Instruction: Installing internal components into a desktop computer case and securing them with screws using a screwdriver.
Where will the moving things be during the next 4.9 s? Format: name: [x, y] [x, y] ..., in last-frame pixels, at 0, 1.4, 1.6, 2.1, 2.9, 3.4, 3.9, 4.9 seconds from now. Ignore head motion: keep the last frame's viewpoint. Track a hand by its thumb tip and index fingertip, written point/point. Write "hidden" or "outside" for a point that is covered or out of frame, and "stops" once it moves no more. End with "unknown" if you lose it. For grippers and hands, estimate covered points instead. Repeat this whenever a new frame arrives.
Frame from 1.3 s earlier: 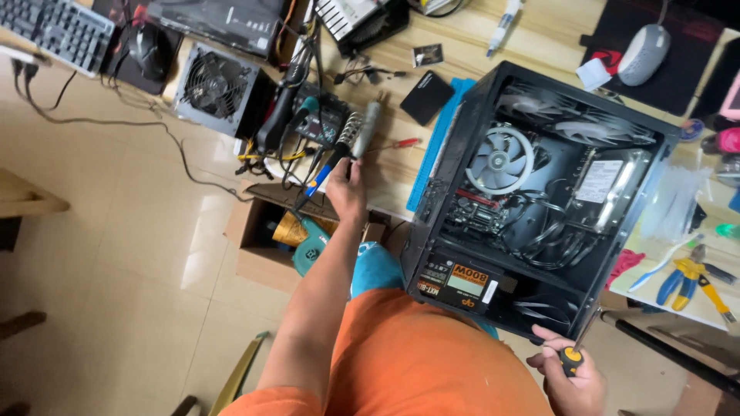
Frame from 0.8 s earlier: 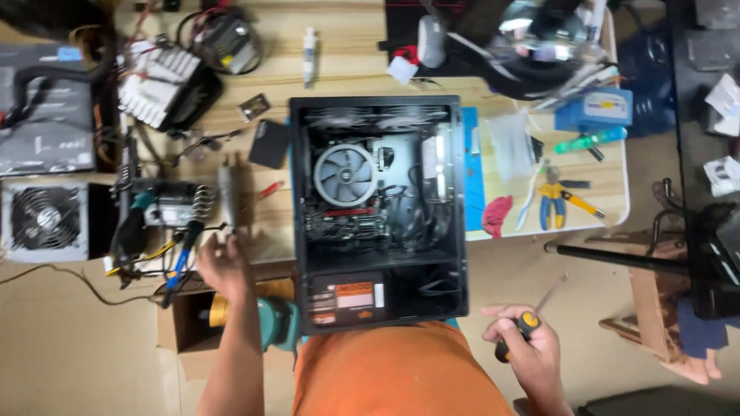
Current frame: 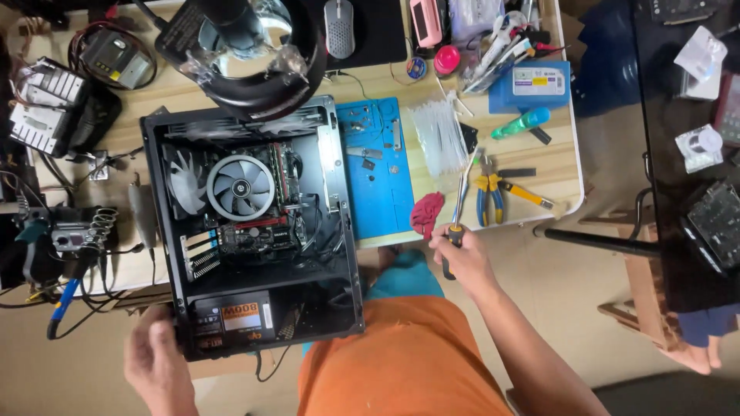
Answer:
black open computer case: [254, 231] [256, 220] [263, 217] [263, 215] [265, 253] [262, 266] [267, 269] [257, 271]
black and yellow screwdriver: [454, 237] [415, 109] [420, 111] [412, 120] stops
black ring magnifier lamp: [254, 60] [254, 60] [254, 60] [254, 60] [254, 60] [276, 83] [356, 51] [399, 29]
left hand: [164, 326]/[159, 311] [263, 334]/[268, 331] [287, 324]/[270, 323] [292, 328]/[284, 314] [277, 383]/[275, 381] [281, 385]/[275, 382] [289, 382]/[280, 369] [286, 381]/[279, 368]
right hand: [435, 242]/[434, 244] [412, 121]/[420, 105] [419, 127]/[423, 101] [314, 133]/[311, 105] [331, 188]/[333, 152] [338, 150]/[344, 155] [298, 143]/[282, 136] [268, 133]/[255, 123]

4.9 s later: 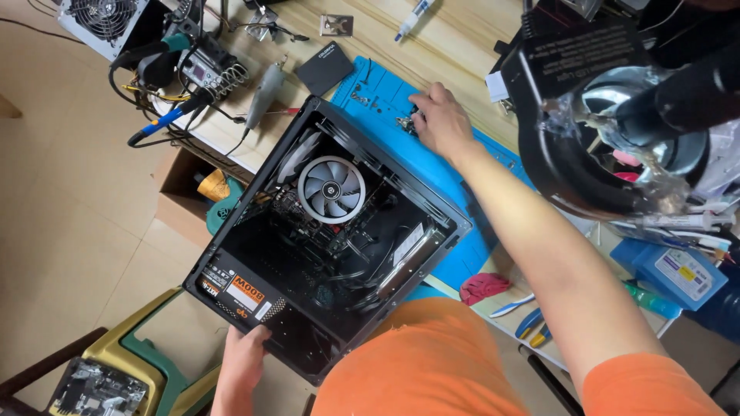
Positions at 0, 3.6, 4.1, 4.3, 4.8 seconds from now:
black open computer case: [330, 243] [320, 218] stops
right hand: [414, 116]/[411, 98] outside [699, 150]/outside [730, 160]/outside [733, 156]/outside

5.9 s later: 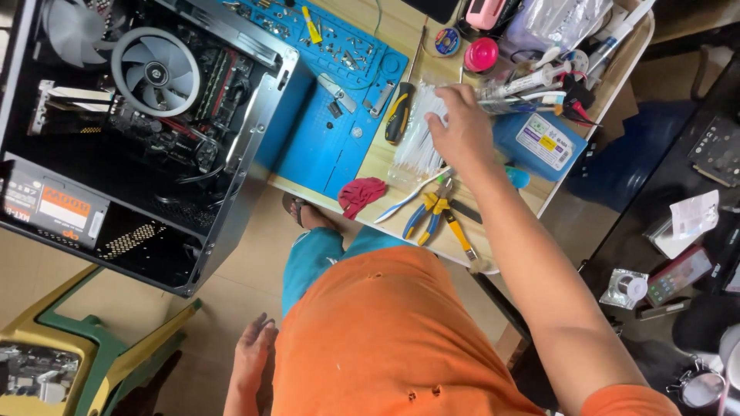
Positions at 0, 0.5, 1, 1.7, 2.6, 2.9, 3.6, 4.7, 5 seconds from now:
black and yellow screwdriver: [404, 98] [404, 98] [404, 98] [404, 98] [404, 98] [404, 98] [404, 98] [411, 112] [350, 232]
small screw: hidden hidden hidden hidden [336, 252] [338, 260] [329, 247] [259, 266] [219, 267]
left hand: [269, 325]/[267, 315] [262, 341]/[259, 336] [267, 336]/[265, 329] [251, 343]/[246, 329] [337, 245]/[344, 245] [340, 249]/[345, 252] [334, 240]/[340, 243] [259, 262]/[263, 262] [210, 262]/[217, 261]
right hand: [427, 114]/[436, 93] [395, 124]/[424, 77] [390, 115]/[386, 106] [383, 86]/[382, 87] [331, 256]/[331, 252] [332, 266]/[329, 259] [322, 254]/[319, 251] [406, 132]/[416, 103] [354, 253]/[351, 217]

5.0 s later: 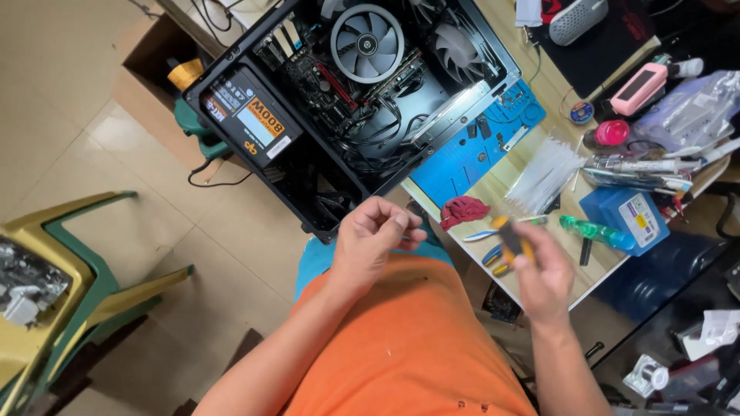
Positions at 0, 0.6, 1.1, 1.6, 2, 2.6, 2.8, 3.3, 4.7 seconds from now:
black and yellow screwdriver: [509, 237] [472, 257] [472, 245] [492, 232] [505, 179] [477, 150] [474, 146] [473, 145] [464, 144]
small screw: [409, 226] [387, 206] [389, 199] [393, 187] [425, 155] [430, 147] hidden hidden hidden
left hand: [405, 218]/[407, 221] [377, 195]/[381, 202] [384, 191]/[386, 196] [390, 183]/[383, 190] [417, 153]/[421, 152] [411, 152]/[430, 141] [414, 160]/[419, 126] [412, 159]/[420, 130] [418, 172]/[413, 123]
right hand: [516, 255]/[514, 224] [477, 279]/[469, 254] [480, 272]/[474, 246] [517, 262]/[531, 242] [519, 203]/[544, 184] [479, 168]/[483, 147] [467, 162]/[497, 148] [455, 152]/[515, 161] [454, 150]/[510, 148]

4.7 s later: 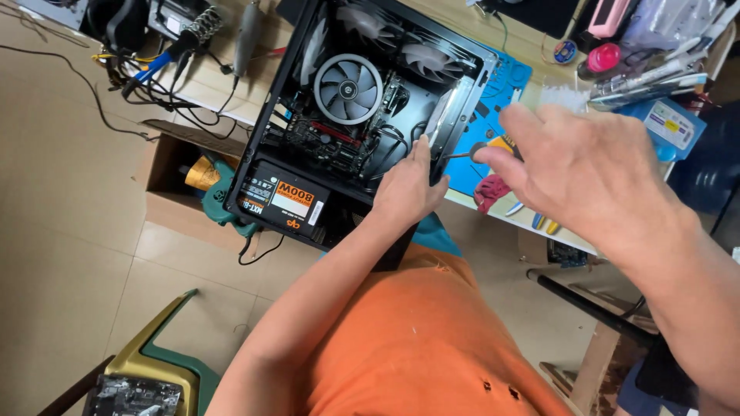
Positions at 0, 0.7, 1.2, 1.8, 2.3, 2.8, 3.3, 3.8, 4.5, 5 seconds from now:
black and yellow screwdriver: [488, 150] [494, 151] [491, 155] [502, 149] [562, 162] [565, 177] [564, 173] [554, 205] [566, 210] [567, 188]
left hand: [447, 178]/[422, 137] [446, 178]/[423, 138] [445, 178]/[422, 139] [453, 179]/[425, 137] [432, 155]/[424, 135] [431, 156]/[425, 137] [448, 169]/[446, 155] [439, 171]/[437, 167] [436, 170]/[433, 163] [437, 167]/[440, 162]
right hand: [480, 157]/[530, 137] [493, 153]/[550, 131] [492, 181]/[512, 120] [502, 145]/[561, 142] [595, 162]/[608, 164] [599, 183]/[607, 179] [600, 186]/[606, 178] [590, 218]/[585, 208] [610, 225]/[596, 211] [608, 203]/[599, 182]

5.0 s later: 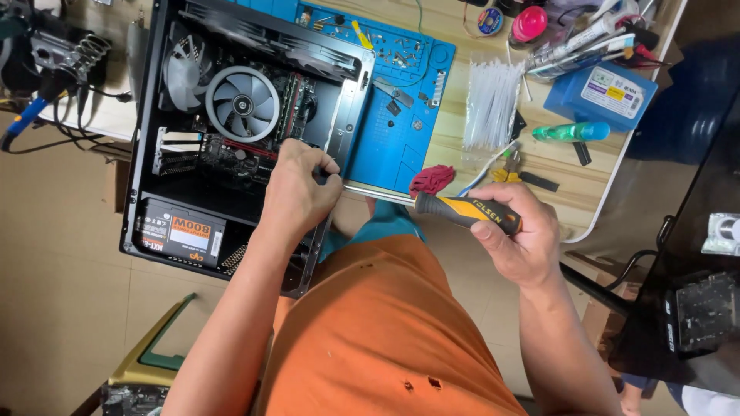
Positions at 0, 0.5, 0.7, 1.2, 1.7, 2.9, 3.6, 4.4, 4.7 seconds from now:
black and yellow screwdriver: [437, 206] [416, 220] [372, 240] [341, 245] [331, 256] hidden [402, 230] [486, 129] [469, 122]
left hand: [332, 182]/[334, 176] [326, 177]/[333, 180] [325, 174]/[337, 180] [323, 178]/[338, 172] [325, 173]/[338, 171] [331, 174]/[324, 178] [334, 180]/[323, 168] [341, 170]/[327, 166] [363, 174]/[349, 169]
right hand: [473, 222]/[475, 194] [463, 231]/[473, 195] [415, 254]/[429, 212] [379, 248]/[395, 218] [345, 252]/[369, 228] [364, 232]/[354, 220] [383, 231]/[389, 208] [496, 151]/[506, 137] [463, 147]/[480, 129]

